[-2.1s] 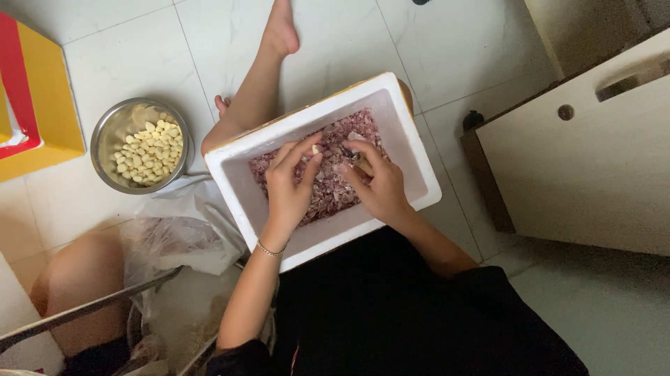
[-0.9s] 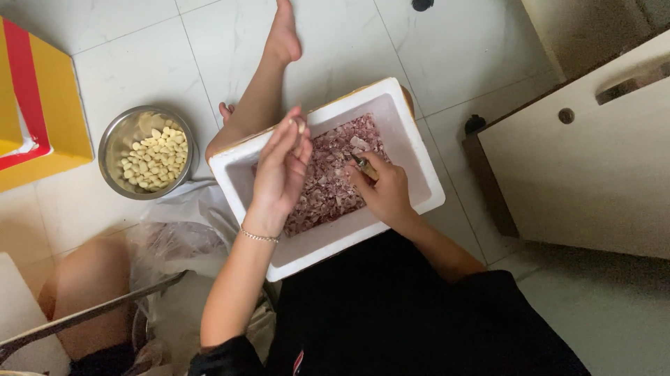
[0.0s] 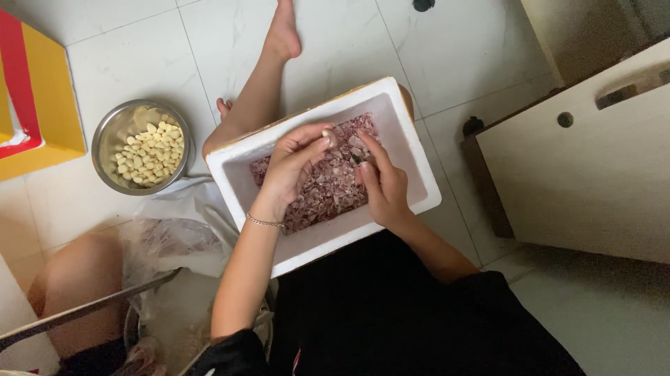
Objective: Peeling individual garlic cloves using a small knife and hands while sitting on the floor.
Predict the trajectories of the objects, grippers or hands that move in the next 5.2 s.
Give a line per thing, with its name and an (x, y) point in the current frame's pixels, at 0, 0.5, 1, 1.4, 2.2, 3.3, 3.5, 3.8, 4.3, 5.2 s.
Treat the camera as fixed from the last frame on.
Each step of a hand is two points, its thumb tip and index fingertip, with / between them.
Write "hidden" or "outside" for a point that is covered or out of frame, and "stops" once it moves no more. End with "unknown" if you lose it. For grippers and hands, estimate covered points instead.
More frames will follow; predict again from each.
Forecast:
garlic clove: (330, 138) (335, 140) (335, 145) (336, 149) (341, 153) (333, 141) (335, 144) (335, 144) stops
left hand: (328, 141)/(329, 126) (329, 143)/(333, 129) (333, 146)/(335, 132) (337, 150)/(338, 138) (340, 150)/(342, 138) (330, 141)/(329, 127) (333, 143)/(332, 131) (335, 145)/(332, 133) (336, 147)/(333, 136) (336, 149)/(338, 137)
right hand: (368, 162)/(361, 134) (363, 165)/(357, 140) (362, 165)/(352, 142) (362, 165)/(345, 149) (365, 159)/(349, 148) (360, 162)/(347, 143) (360, 162)/(345, 143) (361, 162)/(346, 144) (364, 161)/(347, 144) (367, 159)/(353, 142)

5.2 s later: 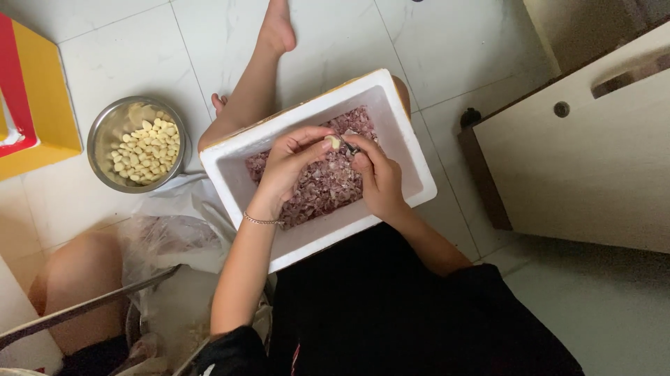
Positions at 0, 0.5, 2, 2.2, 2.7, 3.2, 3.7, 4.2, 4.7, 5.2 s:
small wooden-handled knife: (353, 151) (351, 153) (348, 155) (348, 155) (347, 154) (348, 155) (352, 156) (358, 153) (368, 147) (351, 155)
right hand: (361, 153)/(347, 135) (355, 154)/(339, 136) (355, 159)/(340, 141) (356, 159)/(339, 141) (353, 158)/(338, 142) (357, 160)/(342, 149) (360, 159)/(345, 148) (362, 153)/(348, 140) (375, 149)/(363, 133) (355, 159)/(343, 141)

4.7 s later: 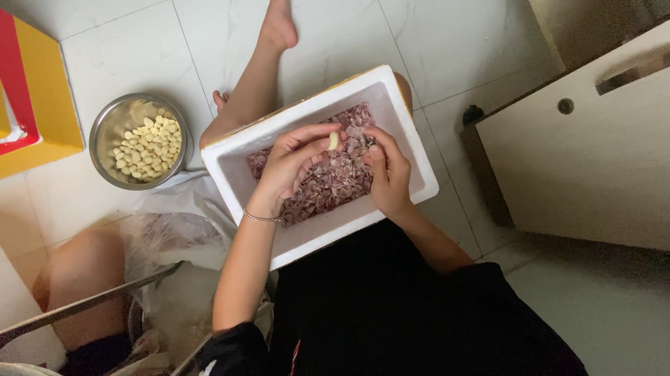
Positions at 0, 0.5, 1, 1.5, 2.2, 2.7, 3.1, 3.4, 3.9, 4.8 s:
garlic clove: (334, 141) (331, 139) (330, 143) (331, 146) (336, 141) (335, 142) (332, 139) (334, 140) (322, 130) (322, 138)
small wooden-handled knife: (370, 144) (353, 152) (347, 154) (348, 154) (354, 153) (367, 149) (351, 154) (351, 155) (358, 151) (365, 154)
right hand: (377, 146)/(365, 130) (356, 156)/(344, 139) (353, 157)/(338, 139) (354, 158)/(338, 142) (359, 149)/(342, 136) (370, 146)/(355, 129) (356, 157)/(346, 137) (354, 158)/(343, 139) (356, 155)/(348, 140) (351, 154)/(355, 154)

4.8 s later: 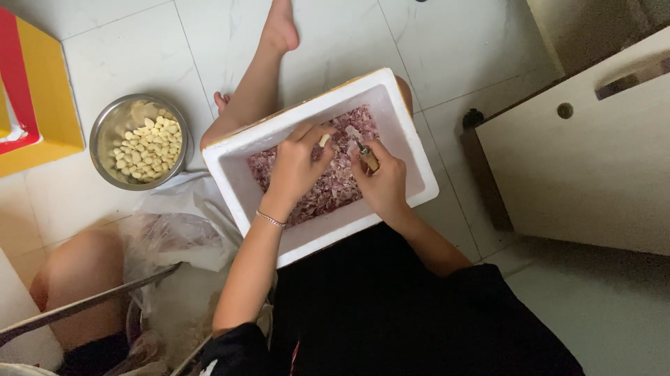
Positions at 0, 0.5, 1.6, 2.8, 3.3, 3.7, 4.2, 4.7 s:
small wooden-handled knife: (367, 156) (369, 157) (370, 158) (357, 152) (352, 152) stops
right hand: (353, 155)/(357, 155) (353, 156)/(356, 153) (353, 155)/(356, 154) (363, 154)/(357, 130) (360, 156)/(348, 137) (359, 157)/(342, 140) stops

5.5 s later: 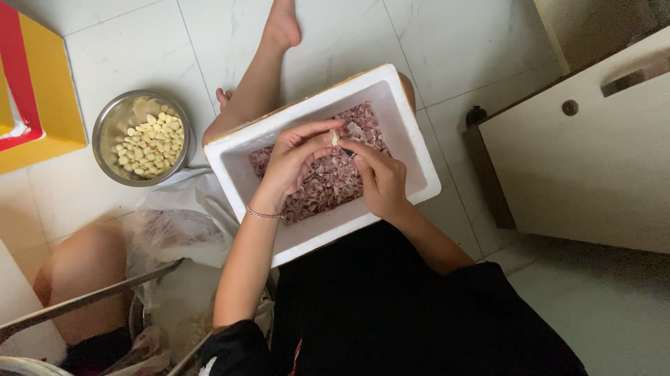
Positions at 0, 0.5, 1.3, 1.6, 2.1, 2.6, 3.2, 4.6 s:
small wooden-handled knife: (351, 154) (354, 152) (349, 151) (349, 152) (350, 153) (355, 151) (365, 146) (362, 149)
left hand: (330, 136)/(338, 122) (333, 139)/(343, 125) (329, 136)/(339, 122) (331, 137)/(342, 124) (332, 140)/(342, 126) (334, 143)/(346, 126) (329, 137)/(341, 119) (343, 147)/(341, 124)
right hand: (362, 154)/(342, 143) (367, 155)/(349, 143) (360, 153)/(344, 136) (361, 155)/(342, 139) (361, 156)/(343, 146) (365, 152)/(348, 142) (374, 147)/(359, 134) (369, 149)/(352, 133)

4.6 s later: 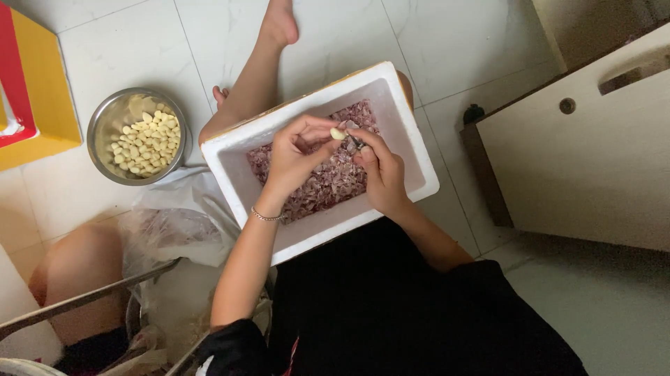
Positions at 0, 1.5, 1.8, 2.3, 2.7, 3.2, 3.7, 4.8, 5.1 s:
garlic clove: (337, 134) (340, 141) (340, 138) (348, 149) (350, 148) (357, 142) (356, 141) (343, 142) (339, 134)
small wooden-handled knife: (361, 147) (370, 155) (375, 152) (371, 156) (373, 153) (380, 149) (382, 150) (375, 145) (373, 146)
left hand: (342, 145)/(340, 123) (342, 148)/(345, 124) (344, 148)/(347, 127) (357, 159)/(356, 131) (355, 161)/(354, 131) (329, 162)/(330, 154) (333, 158)/(338, 147) (345, 151)/(348, 136) (341, 143)/(347, 124)
right hand: (368, 148)/(351, 132) (351, 145)/(363, 154) (358, 145)/(357, 142) (350, 153)/(351, 136) (358, 150)/(354, 140) (364, 146)/(360, 135) (356, 147)/(361, 136) (374, 150)/(367, 128) (374, 151)/(366, 129)

